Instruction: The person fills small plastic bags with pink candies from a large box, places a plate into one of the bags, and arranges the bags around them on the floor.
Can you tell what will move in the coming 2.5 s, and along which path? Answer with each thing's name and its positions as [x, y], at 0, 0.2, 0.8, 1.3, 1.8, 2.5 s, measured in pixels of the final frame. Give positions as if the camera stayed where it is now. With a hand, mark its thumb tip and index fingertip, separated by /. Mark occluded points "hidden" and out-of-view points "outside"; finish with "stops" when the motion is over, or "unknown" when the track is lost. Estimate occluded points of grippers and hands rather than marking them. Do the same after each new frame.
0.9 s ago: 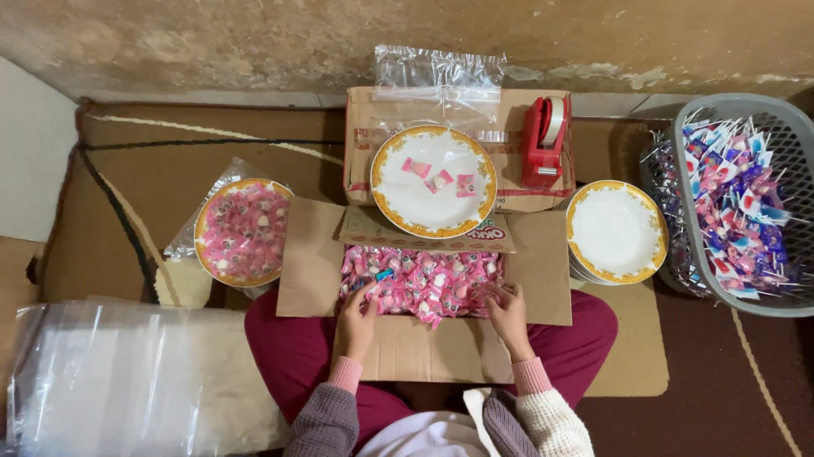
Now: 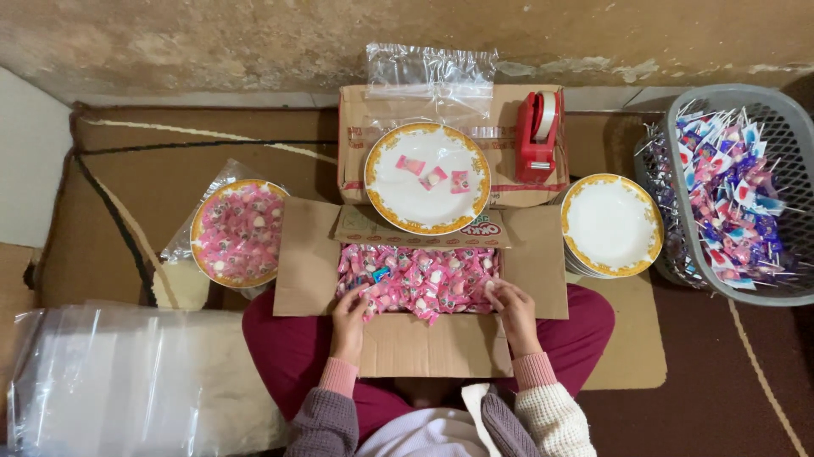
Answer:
small bunch of pink wrapped candies: [366, 301] [358, 263] [413, 204] [402, 175] stops
small bunch of pink wrapped candies: [491, 291] [493, 265] [439, 215] [451, 185] stops
left hand: [367, 293]/[363, 282] [365, 266]/[360, 255] [425, 231]/[423, 222] [418, 235]/[418, 223] [409, 318]/[405, 287] [389, 304]/[390, 290]
right hand: [495, 282]/[493, 282] [490, 266]/[496, 257] [442, 231]/[440, 222] [458, 233]/[456, 220] [441, 308]/[444, 287] [468, 300]/[462, 287]

